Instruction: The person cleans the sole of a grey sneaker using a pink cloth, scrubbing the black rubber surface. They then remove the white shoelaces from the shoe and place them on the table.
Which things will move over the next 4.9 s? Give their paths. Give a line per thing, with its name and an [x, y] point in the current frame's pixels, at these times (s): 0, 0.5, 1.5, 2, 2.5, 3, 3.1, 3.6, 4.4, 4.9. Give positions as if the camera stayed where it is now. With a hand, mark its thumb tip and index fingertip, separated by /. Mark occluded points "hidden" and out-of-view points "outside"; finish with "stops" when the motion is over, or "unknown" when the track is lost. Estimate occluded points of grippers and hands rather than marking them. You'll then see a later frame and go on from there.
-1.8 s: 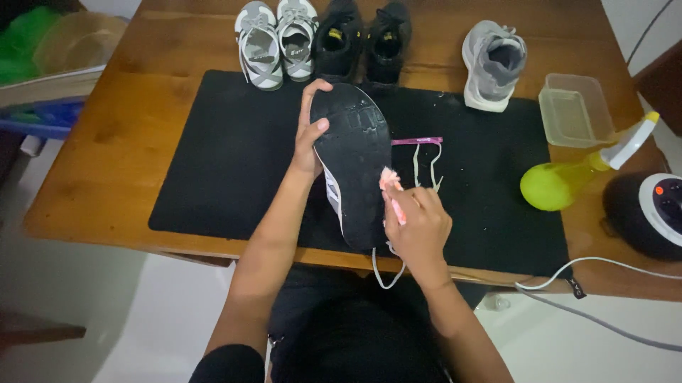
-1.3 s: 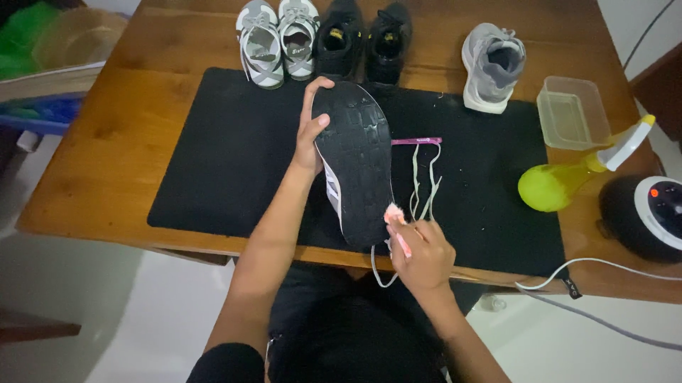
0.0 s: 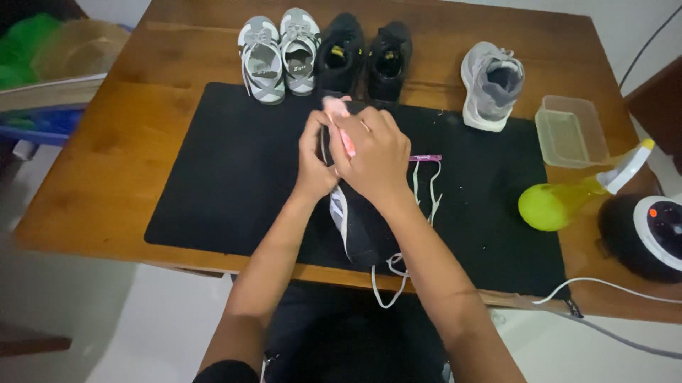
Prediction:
grey sneaker with black sole: [362, 202] [370, 172] [372, 174] [373, 175] [378, 180] [377, 177] [379, 178] [370, 190] [370, 166] [372, 168]
pink cloth: [341, 124] [358, 180] [372, 201] [376, 212] [381, 234] [401, 232] [431, 209] [349, 98] [366, 179] [371, 198]
left hand: [366, 157]/[335, 126] [378, 173]/[346, 104] [370, 208]/[349, 113] [376, 198]/[351, 115] [378, 167]/[352, 97] [377, 165]/[354, 99] [380, 168]/[351, 96] [363, 160]/[336, 100] [374, 183]/[346, 98] [368, 203]/[351, 108]
right hand: [335, 126]/[339, 124] [349, 179]/[357, 180] [363, 197]/[367, 197] [368, 207]/[369, 208] [375, 227]/[376, 232] [388, 229]/[392, 231] [407, 203]/[412, 208] [345, 100]/[348, 94] [357, 175]/[371, 183] [361, 191]/[371, 201]

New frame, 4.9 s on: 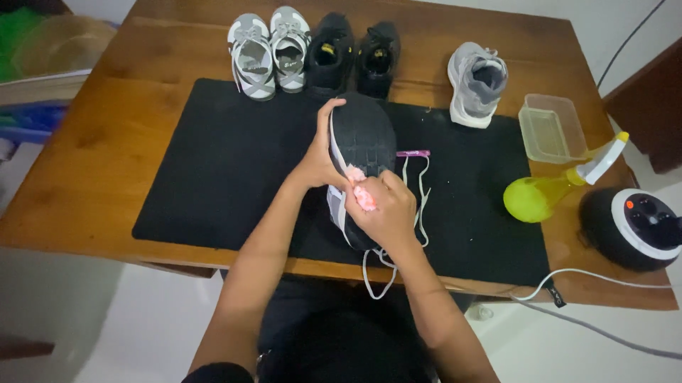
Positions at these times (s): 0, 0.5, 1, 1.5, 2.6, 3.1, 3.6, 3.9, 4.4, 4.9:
grey sneaker with black sole: [362, 162] [363, 163] [363, 183] [360, 189] [365, 167] [366, 170] [367, 167] [366, 168] [362, 171] [360, 171]
pink cloth: [361, 190] [363, 199] [377, 107] [348, 121] [371, 253] [371, 258] [371, 257] [372, 260] [402, 254] [404, 254]
left hand: [359, 196]/[341, 102] [358, 196]/[340, 100] [363, 171]/[340, 95] [364, 170]/[332, 88] [356, 156]/[349, 116] [357, 154]/[353, 116] [355, 155]/[351, 118] [358, 155]/[351, 115] [354, 160]/[346, 116] [351, 157]/[344, 120]
right hand: [351, 184]/[361, 193] [352, 195]/[361, 196] [364, 89]/[371, 94] [334, 110]/[348, 117] [363, 241]/[368, 246] [365, 246]/[368, 249] [360, 249]/[367, 250] [367, 252]/[367, 255] [395, 246]/[397, 251] [394, 247]/[395, 248]

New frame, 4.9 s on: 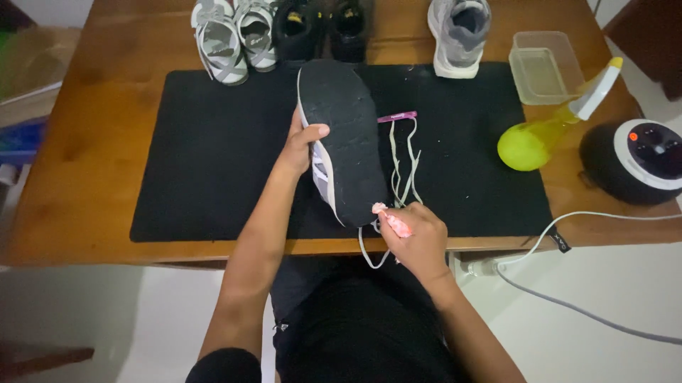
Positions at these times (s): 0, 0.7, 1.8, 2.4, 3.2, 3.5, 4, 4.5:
pink cloth: [394, 221] [398, 215] [373, 172] [344, 175] [347, 182] [349, 184] [355, 204] [364, 223]
left hand: [330, 130]/[318, 92] [325, 131]/[315, 92] [327, 123]/[297, 61] stops
right hand: [383, 215]/[384, 217] [377, 209]/[380, 211] [364, 166]/[365, 167] [335, 169]/[335, 169] [336, 174]/[339, 173] [337, 177]/[341, 176] [347, 194]/[348, 197] [357, 215]/[359, 218]

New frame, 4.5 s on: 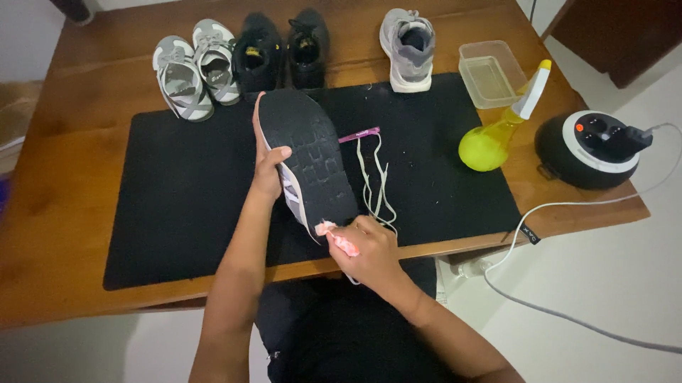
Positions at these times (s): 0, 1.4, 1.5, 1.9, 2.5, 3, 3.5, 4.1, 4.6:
pink cloth: [340, 240] [327, 127] [310, 109] [322, 102] [344, 131] [355, 202] [361, 257] [333, 202] [370, 177]
left hand: [291, 148]/[258, 94] [286, 148]/[258, 103] [285, 152]/[259, 109] [293, 155]/[264, 110] [293, 159]/[265, 111] [290, 159]/[264, 102] stops
right hand: [332, 233]/[334, 236] [310, 124]/[317, 120] [294, 107]/[303, 104] [303, 94]/[314, 97] [330, 126]/[335, 129] [348, 196]/[347, 195] [354, 240]/[346, 243] [324, 193]/[320, 192] [356, 174]/[354, 164]

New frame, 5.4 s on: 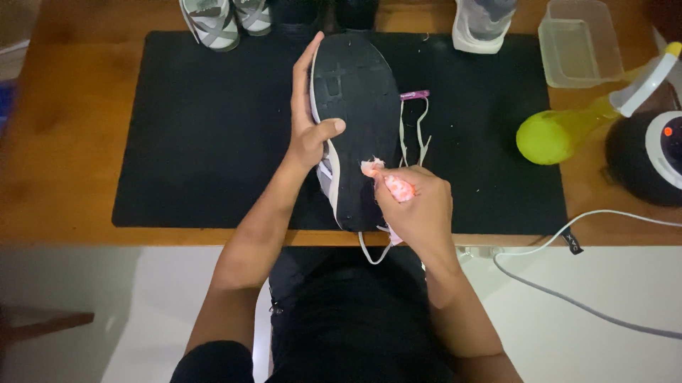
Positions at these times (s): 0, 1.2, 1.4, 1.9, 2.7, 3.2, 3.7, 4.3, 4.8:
pink cloth: [393, 184] [406, 169] [405, 183] [407, 197] [399, 216] [380, 213] [360, 229] [392, 172] [374, 180]
left hand: [343, 118]/[317, 42] [345, 122]/[320, 43] [340, 123]/[317, 41] [346, 123]/[322, 42] [343, 117]/[320, 42] [333, 108]/[311, 41] [338, 112]/[326, 47] [347, 122]/[324, 52] [350, 120]/[325, 55]
right hand: [379, 179]/[375, 173] [386, 160]/[391, 155] [387, 173]/[390, 171] [388, 190]/[393, 187] [387, 209]/[392, 202] [372, 197]/[375, 200] [353, 214]/[357, 213] [375, 162]/[372, 153] [366, 170]/[364, 161]

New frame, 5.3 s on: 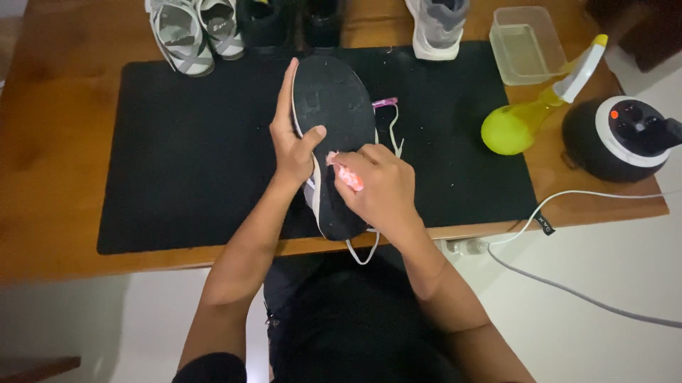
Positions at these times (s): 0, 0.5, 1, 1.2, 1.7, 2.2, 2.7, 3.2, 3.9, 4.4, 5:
grey sneaker with black sole: [334, 144] [334, 143] [337, 153] [339, 157] [331, 152] [334, 149] [328, 147] [332, 153] [338, 164] [341, 162] [333, 153]
pink cloth: [346, 174] [342, 172] [354, 120] [344, 105] [349, 141] [362, 186] [361, 218] [382, 198] [312, 98] [335, 97] [357, 138]
left hand: [321, 123]/[292, 65] [321, 122]/[292, 64] [328, 130]/[295, 61] [331, 133]/[295, 63] [317, 122]/[282, 63] [318, 121]/[287, 57] [307, 114]/[282, 56] [322, 134]/[287, 54] [320, 142]/[288, 59] [322, 140]/[294, 58] [322, 130]/[287, 54]
right hand: [338, 170]/[335, 160] [333, 163]/[336, 160] [341, 115]/[338, 113] [330, 101]/[336, 96] [339, 139]/[341, 135] [352, 183]/[351, 178] [351, 215]/[351, 211] [359, 194]/[362, 196] [294, 100]/[306, 91] [320, 94]/[330, 90] [346, 126]/[353, 130]

